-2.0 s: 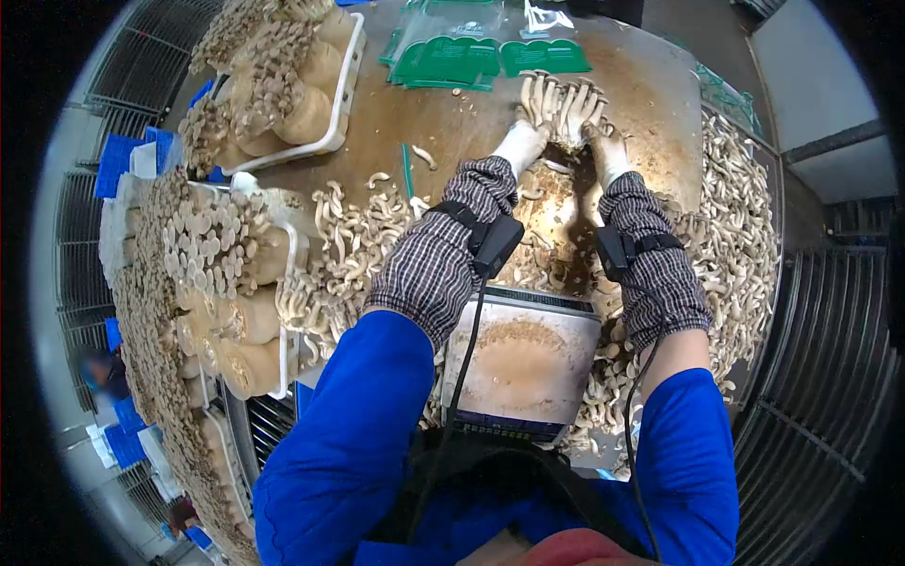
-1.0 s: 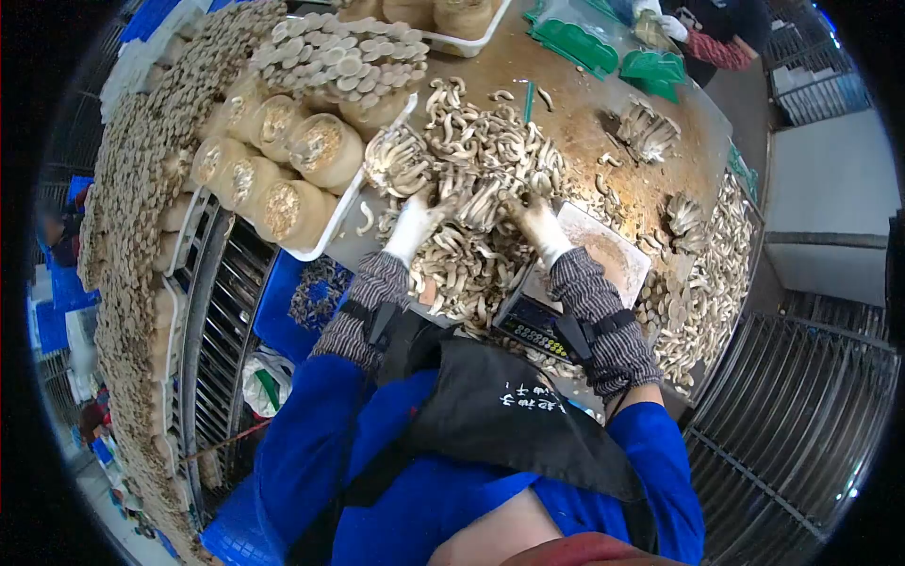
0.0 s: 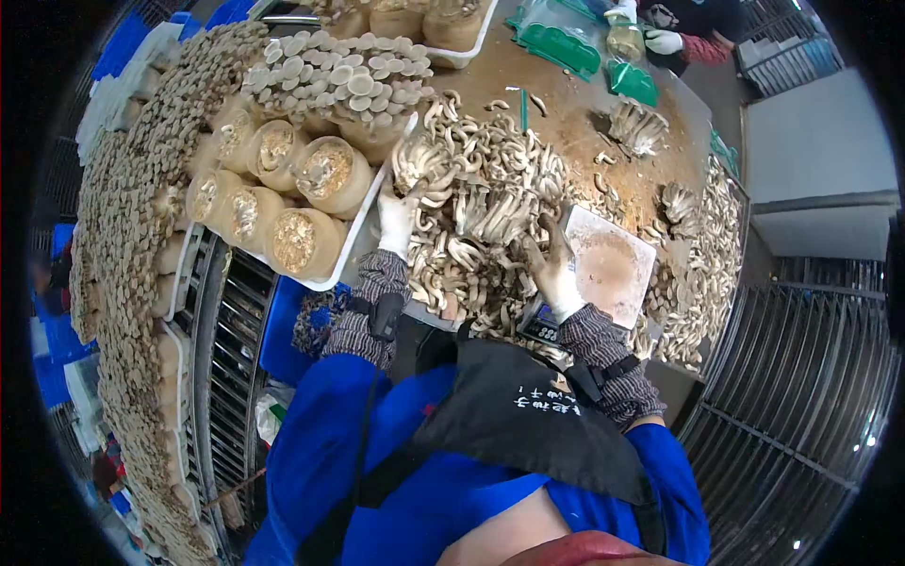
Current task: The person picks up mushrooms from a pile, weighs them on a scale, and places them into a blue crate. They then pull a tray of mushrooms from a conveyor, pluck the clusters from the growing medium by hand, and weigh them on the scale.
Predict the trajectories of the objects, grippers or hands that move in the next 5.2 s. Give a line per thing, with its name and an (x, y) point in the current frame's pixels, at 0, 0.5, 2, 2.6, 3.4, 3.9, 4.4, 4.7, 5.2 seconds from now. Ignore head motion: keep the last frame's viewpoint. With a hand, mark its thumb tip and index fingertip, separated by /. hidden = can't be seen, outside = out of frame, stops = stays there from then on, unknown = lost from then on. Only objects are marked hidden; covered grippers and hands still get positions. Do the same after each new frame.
round mushroom cluster with thick white stems: (424, 163) (396, 201) (556, 235) (598, 271) (613, 271) stops
long-stemmed mushroom cluster with grey caps: (495, 215) (495, 215) (495, 215) (495, 215) (495, 215) (495, 201) (490, 200) (495, 193) (498, 197)
small mushroom clump: hidden hidden (639, 301) (642, 346) stops
left hand: (422, 184)/(402, 169) (414, 238)/(366, 208) (601, 279)/(589, 240) (598, 313)/(622, 287) (485, 221)/(478, 203) (481, 221)/(471, 194) (435, 216)/(446, 193) (458, 238)/(467, 203) (443, 200)/(477, 194)
right hand: (531, 242)/(551, 215) (518, 280)/(530, 242) (648, 319)/(638, 297) (628, 356)/(648, 352) (617, 344)/(637, 321) (506, 248)/(525, 213) (501, 250)/(533, 217) (519, 228)/(529, 210) (516, 231)/(522, 208)

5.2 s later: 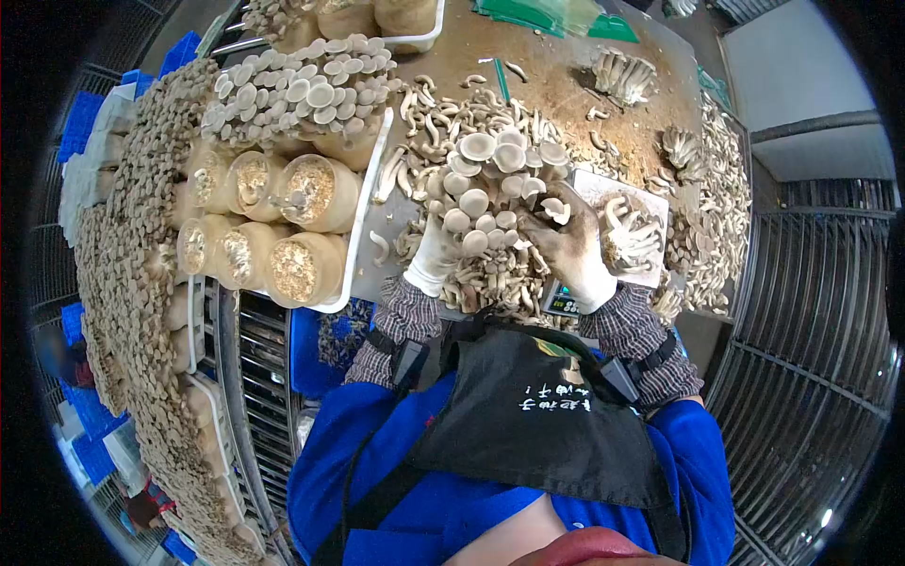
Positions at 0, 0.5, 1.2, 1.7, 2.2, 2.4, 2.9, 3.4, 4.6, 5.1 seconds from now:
long-stemmed mushroom cluster with grey caps: (495, 181) (475, 190) (483, 190) (486, 176) (583, 201) (607, 205) (609, 212) (600, 201) stops
left hand: (437, 198)/(472, 183) (460, 225)/(471, 212) (483, 209)/(486, 215) (477, 190)/(484, 181) (572, 214)/(577, 203) (588, 208)/(595, 201) (624, 229)/(621, 195) (525, 213)/(517, 189) (573, 254)/(562, 219) (561, 259)/(569, 229)
right hand: (523, 217)/(525, 191) (500, 245)/(502, 217) (579, 222)/(570, 222) (508, 191)/(512, 190) (610, 243)/(620, 221) (653, 256)/(653, 238) (654, 262)/(665, 245) (655, 261)/(664, 241) (670, 285)/(672, 270) (608, 267)/(609, 251)

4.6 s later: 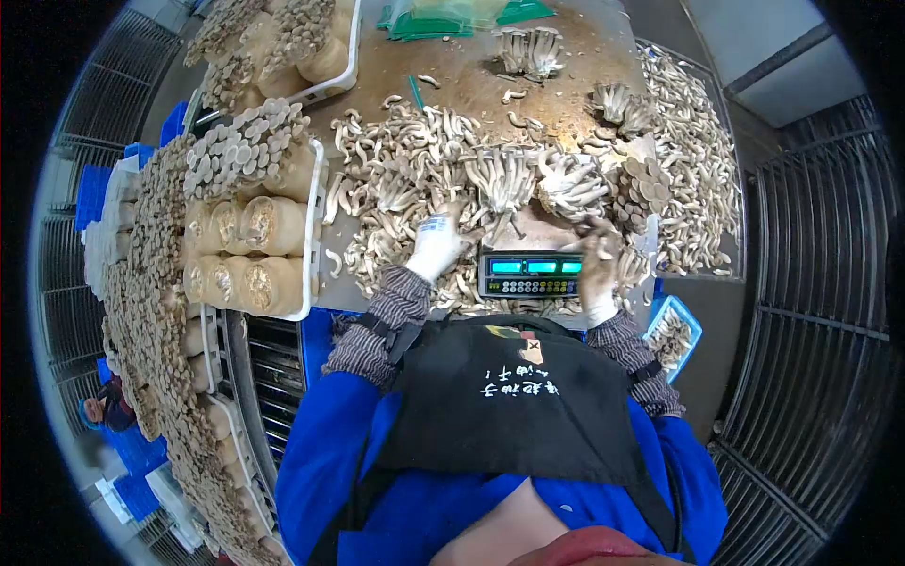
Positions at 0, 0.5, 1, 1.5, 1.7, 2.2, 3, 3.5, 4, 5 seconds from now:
long-stemmed mushroom cluster with grey caps: (501, 180) (501, 180) (501, 180) (501, 180) (501, 180) (501, 180) (501, 180) (501, 180) (501, 180) (474, 184)
few loose white mushrooms: hidden hidden hidden (637, 234) (652, 231) (662, 266) hidden hidden hidden hidden
left hand: (479, 231)/(463, 201) (470, 238)/(471, 209) (441, 206)/(429, 175) (505, 227)/(491, 204) (575, 237)/(572, 216) (595, 255)/(594, 232) (456, 246)/(445, 231) (483, 259)/(470, 242) (533, 313)/(533, 301) (473, 194)/(452, 175)
right hand: (600, 242)/(601, 225) (511, 236)/(516, 219) (573, 232)/(570, 224) (641, 234)/(630, 221) (658, 227)/(645, 211) (674, 248)/(662, 242) (670, 307)/(663, 311) (658, 318)/(650, 320) (690, 284)/(680, 286) (683, 255)/(681, 252)

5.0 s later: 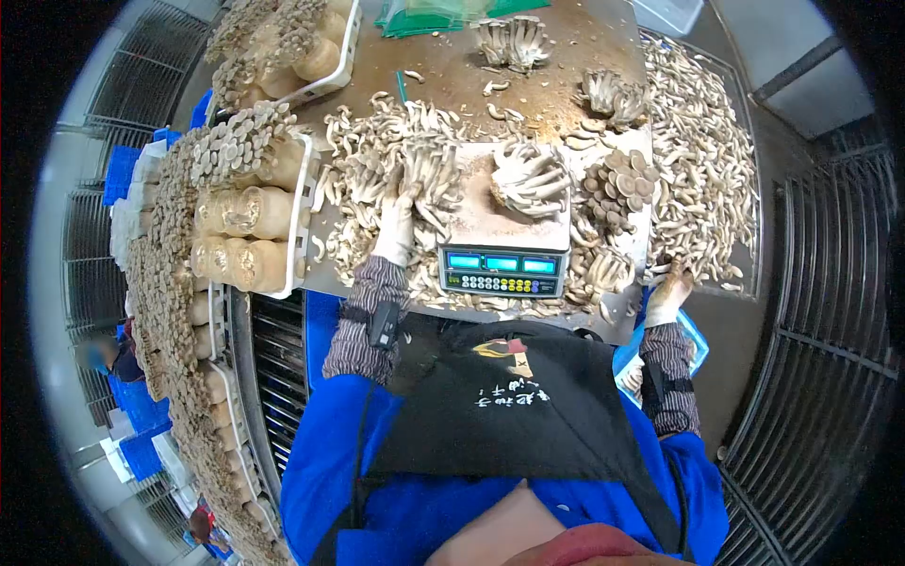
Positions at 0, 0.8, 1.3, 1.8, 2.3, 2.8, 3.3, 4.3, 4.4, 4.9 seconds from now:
round mushroom cluster with thick white stems: (530, 180) (519, 173) (381, 130) stops
long-stemmed mushroom cluster with grey caps: (428, 177) (389, 184) stops
few loose white mushrooms: hidden hidden hidden (458, 157) (590, 241) hidden hidden hidden hidden hidden
left hand: (416, 187)/(405, 168) (504, 191)/(473, 156) (364, 140)/(333, 135) (354, 145)/(339, 146) (354, 230)/(334, 221) (359, 260)/(346, 244) (400, 293)/(384, 276) (236, 234)/(216, 231) (234, 217)/(226, 210) (251, 214)/(248, 208)
right hand: (672, 262)/(674, 259) (555, 172)/(549, 164) (403, 117)/(402, 123) (465, 141)/(454, 130) (611, 226)/(605, 215) (697, 240)/(709, 238) (704, 166)/(728, 166) (301, 275)/(301, 264) (290, 282)/(291, 270) (337, 228)/(339, 221)

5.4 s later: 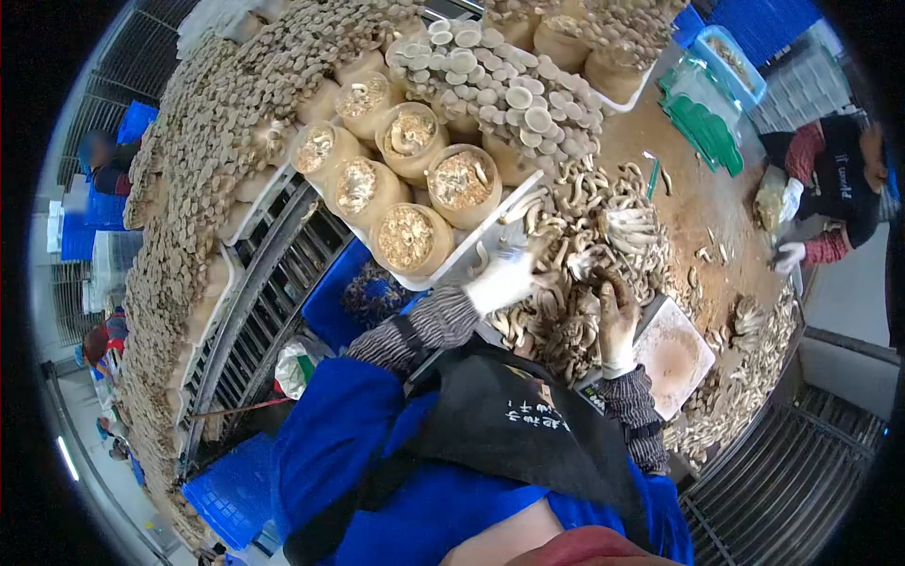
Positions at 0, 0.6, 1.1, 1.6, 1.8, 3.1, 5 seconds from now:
large grey-capped mushroom cluster: (544, 110) (544, 110) (544, 110) (545, 121) (546, 121) (518, 139) (621, 280)
left hand: (546, 269)/(544, 238) (401, 141)/(406, 127) (540, 288)/(542, 262) (534, 202)/(526, 177) (536, 188)/(519, 167) (502, 158)/(460, 138) (567, 317)/(571, 262)
right hand: (593, 295)/(604, 276) (564, 306)/(560, 294) (581, 305)/(581, 290) (542, 174)/(550, 154) (543, 178)/(535, 160) (532, 169)/(527, 151) (636, 358)/(642, 302)

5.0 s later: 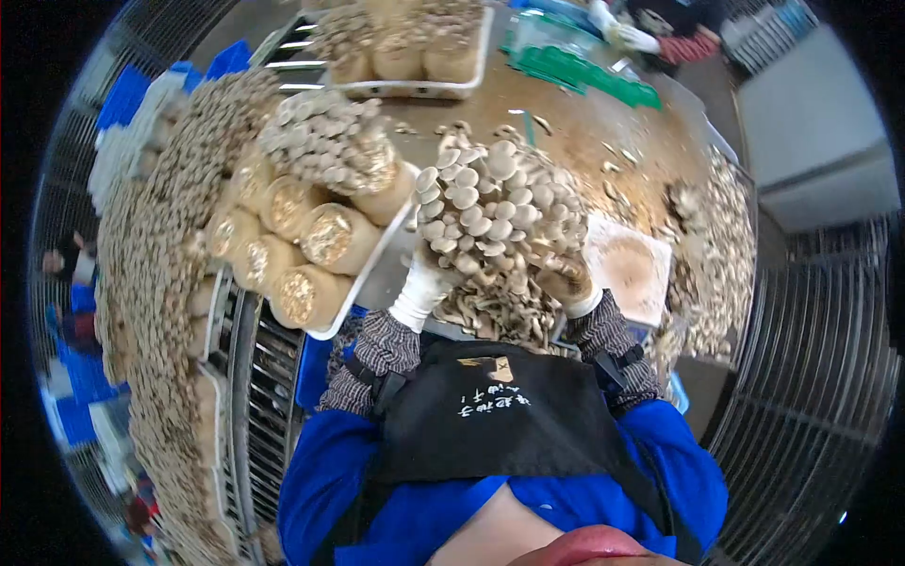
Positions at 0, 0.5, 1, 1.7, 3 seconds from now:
large grey-capped mushroom cluster: (498, 205) (646, 265) (653, 254) (648, 253) (682, 268)
left hand: (479, 266)/(457, 219) (603, 301)/(602, 248) (620, 269)/(600, 225) (665, 253)/(676, 224) (691, 332)/(706, 308)
right hand: (556, 266)/(536, 218) (686, 293)/(664, 268) (680, 281)/(668, 260) (656, 254)/(653, 243) (694, 312)/(694, 312)

